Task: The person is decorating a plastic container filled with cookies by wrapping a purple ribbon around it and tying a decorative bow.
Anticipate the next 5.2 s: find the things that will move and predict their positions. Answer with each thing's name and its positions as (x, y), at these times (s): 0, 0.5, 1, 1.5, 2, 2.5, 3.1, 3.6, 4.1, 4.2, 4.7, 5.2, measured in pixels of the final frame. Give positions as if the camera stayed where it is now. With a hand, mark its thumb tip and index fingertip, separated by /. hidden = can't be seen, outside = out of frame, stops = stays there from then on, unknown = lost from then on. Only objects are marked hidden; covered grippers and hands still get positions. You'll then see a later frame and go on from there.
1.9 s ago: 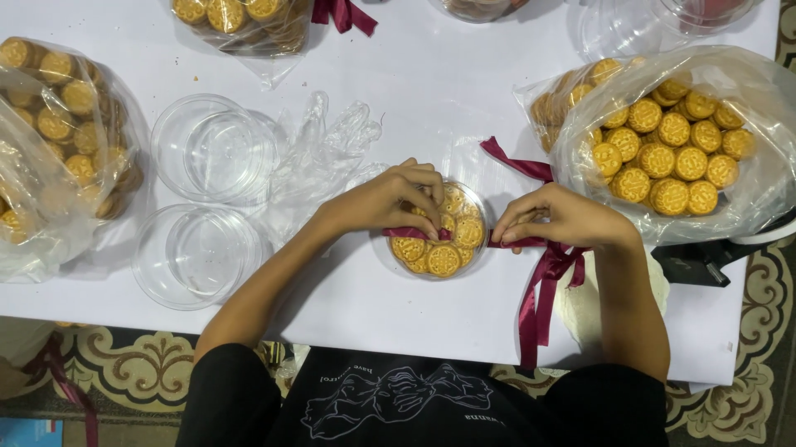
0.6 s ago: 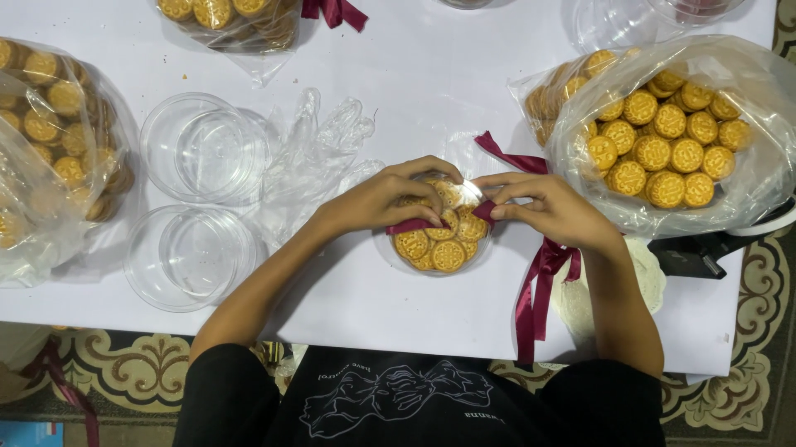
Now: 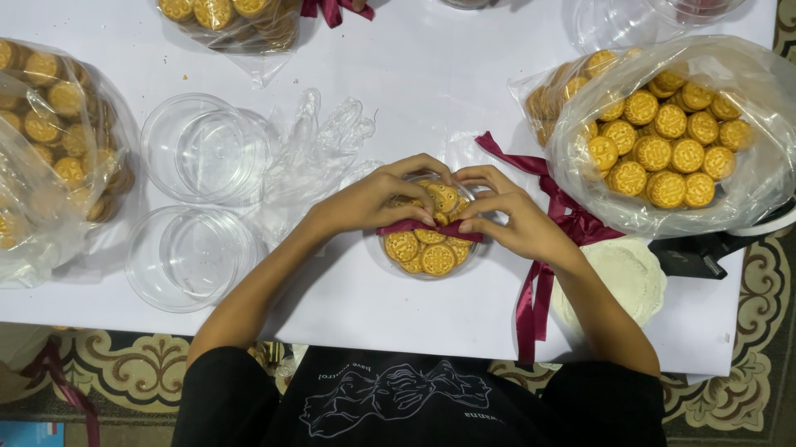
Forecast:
left hand: (435, 225)/(431, 221) (433, 237)/(429, 219) (430, 228)/(423, 226) (425, 231)/(441, 212) (422, 234)/(431, 232) (423, 242)/(433, 233) (422, 243)/(433, 230) (420, 248)/(433, 230) (422, 248)/(438, 220) (422, 249)/(436, 213) (422, 248)/(432, 210) (423, 236)/(427, 222)
right hand: (458, 229)/(457, 225) (454, 233)/(449, 226) (456, 230)/(452, 227) (455, 232)/(447, 229) (454, 230)/(446, 227) (449, 234)/(445, 231) (443, 232)/(438, 222) (442, 232)/(438, 222) (443, 231)/(440, 223) (446, 233)/(442, 225) (448, 240)/(440, 241) (443, 232)/(442, 232)

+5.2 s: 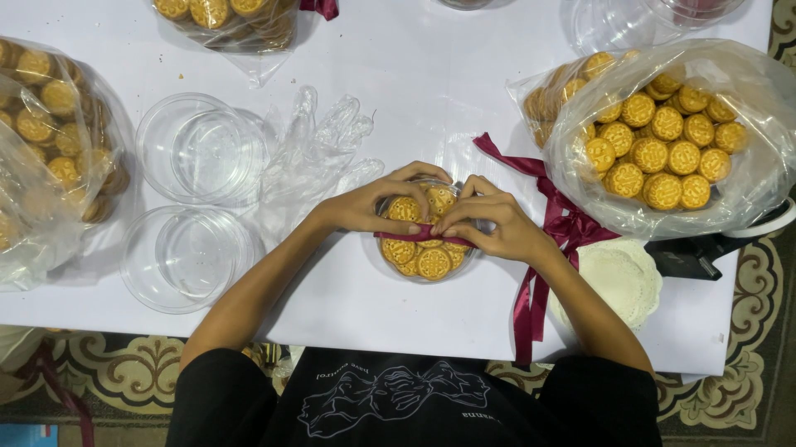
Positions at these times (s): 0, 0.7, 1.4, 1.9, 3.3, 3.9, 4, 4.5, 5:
round clear container of cookies: (425, 230) (426, 229) (425, 231) (424, 230) (425, 230) (430, 231) (432, 228) (449, 233) (457, 239)
purple satin ribbon: (425, 232) (427, 233) (425, 232) (425, 233) (427, 233) (435, 233) (436, 231) (453, 236) (462, 239)
left hand: (422, 237)/(426, 223) (420, 247)/(428, 230) (420, 247)/(431, 223) (421, 251)/(422, 239) (420, 246)/(429, 239) (422, 244)/(431, 237) (421, 237)/(432, 236) (437, 240)/(448, 238) (444, 244)/(454, 243)
right hand: (442, 233)/(440, 233) (443, 230)/(441, 225) (431, 234)/(429, 228) (429, 236)/(447, 206) (437, 232)/(450, 204) (486, 216)/(488, 188) (545, 208)/(547, 173) (790, 234)/outside (724, 250)/(748, 255)

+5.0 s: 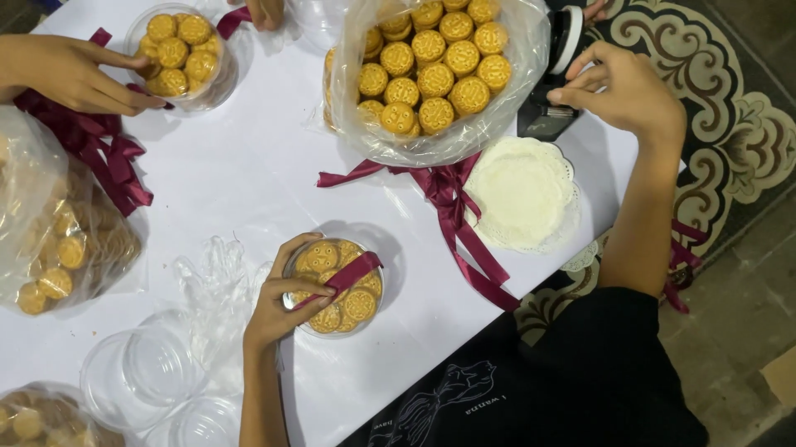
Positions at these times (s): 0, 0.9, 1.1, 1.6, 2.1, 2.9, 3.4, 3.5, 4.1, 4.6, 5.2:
round clear container of cookies: (336, 284) (335, 285) (335, 286) (335, 287) (333, 288) (324, 286) (310, 299) stops
purple satin ribbon: (341, 281) (340, 282) (340, 283) (339, 283) (337, 284) (326, 286) (308, 302) (309, 301) (312, 302) stops
piece of clear tape: hidden (548, 119) (546, 130) (546, 133) (539, 139) (490, 155) (306, 302) (309, 301) (313, 300) stops
left hand: (331, 296)/(334, 290) (332, 296)/(335, 292) (331, 296)/(334, 290) (330, 297)/(335, 293) (331, 301)/(332, 296) (322, 302)/(322, 292) (314, 311)/(313, 303) (313, 312)/(312, 305) (314, 313)/(312, 306) (312, 316)/(309, 310) (313, 317)/(288, 297)
right hand: (550, 98)/(574, 82) (552, 118)/(588, 105) (546, 132)/(590, 121) (547, 134)/(602, 124) (542, 136)/(585, 138) (498, 153)/(484, 114) (306, 304)/(301, 300) (313, 300)/(308, 298) (319, 300)/(308, 297) (322, 302)/(308, 296) (321, 297)/(306, 290)

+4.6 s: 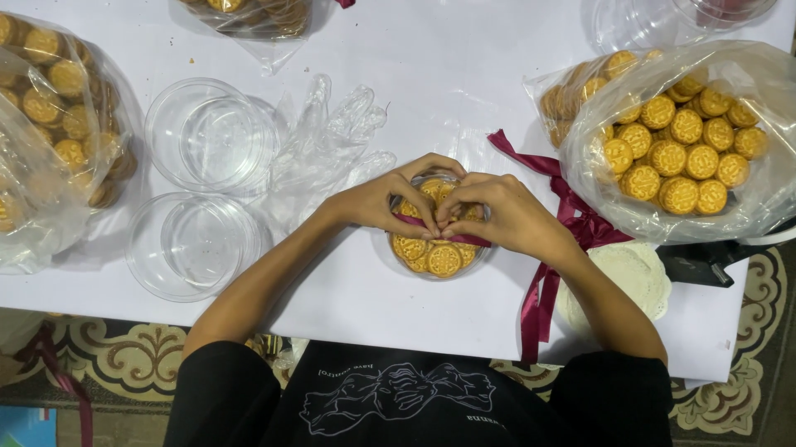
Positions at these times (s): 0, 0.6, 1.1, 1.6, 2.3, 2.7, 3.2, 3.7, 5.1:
round clear container of cookies: (438, 228) (439, 229) (438, 229) (438, 229) (438, 228) (440, 227) (439, 229) (452, 225) (464, 234)
purple satin ribbon: (439, 232) (440, 232) (440, 231) (441, 230) (439, 228) (440, 227) (441, 228) (455, 227) (470, 234)
left hand: (432, 242)/(436, 235) (432, 243)/(424, 208) (435, 238)/(430, 192) (436, 243)/(436, 196) (435, 244)/(439, 212) (434, 241)/(443, 224) (434, 240)/(442, 225) (438, 234)/(445, 223) (451, 235)/(457, 228)
right hand: (443, 238)/(439, 223) (440, 232)/(436, 216) (435, 232)/(435, 215) (430, 227)/(431, 202) (438, 211)/(451, 203) (449, 234)/(451, 233) (454, 243)/(454, 241) (685, 200)/(683, 196) (738, 267)/(789, 304)

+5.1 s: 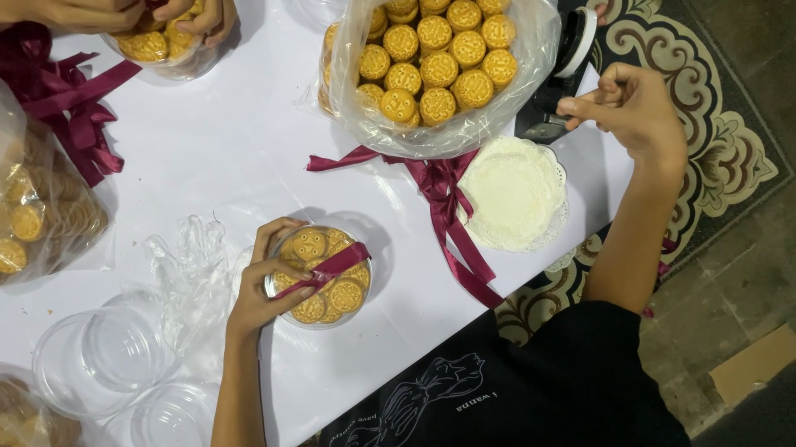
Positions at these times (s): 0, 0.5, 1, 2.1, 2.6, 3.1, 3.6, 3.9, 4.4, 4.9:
round clear container of cookies: (321, 276) (320, 276) (318, 276) (316, 275) (317, 274) (304, 281) (299, 286) stops
purple satin ribbon: (326, 271) (325, 271) (323, 271) (322, 270) (323, 270) (307, 280) (296, 290) stops
piece of clear tape: (558, 109) (554, 110) (555, 114) (543, 140) (540, 151) (355, 232) (286, 283) (287, 287) (294, 287) (297, 289)
left hand: (312, 284)/(309, 278) (312, 285)/(309, 278) (312, 286)/(308, 277) (311, 285)/(308, 279) (313, 287)/(309, 277) (304, 295)/(299, 282) (301, 300)/(296, 285) stops
right hand: (563, 106)/(618, 104) (558, 102)/(609, 108) (564, 109)/(610, 116) (548, 130)/(597, 143) (541, 147)/(572, 142) (362, 227)/(354, 221) (290, 278)/(271, 264) (293, 286)/(283, 282) (302, 287)/(294, 282) (304, 292)/(300, 285)

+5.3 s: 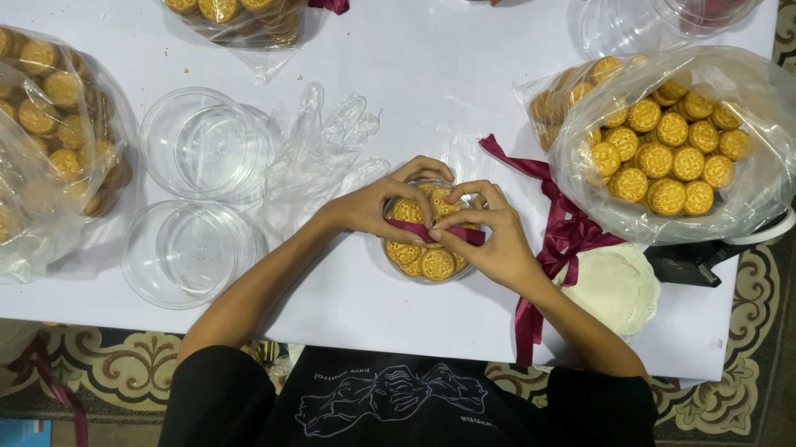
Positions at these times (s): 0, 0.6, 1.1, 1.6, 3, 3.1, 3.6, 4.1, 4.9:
left hand: (424, 250)/(429, 229) (423, 231)/(429, 228) (425, 231)/(435, 224) (427, 238)/(435, 224) (430, 239)/(435, 218) stops
right hand: (434, 237)/(434, 230) (438, 235)/(437, 227) (433, 233)/(434, 228) (434, 233)/(438, 226) (439, 228)/(444, 212) (439, 233)/(444, 212) (440, 237)/(442, 234) (442, 251)/(448, 252) (459, 250)/(457, 246)

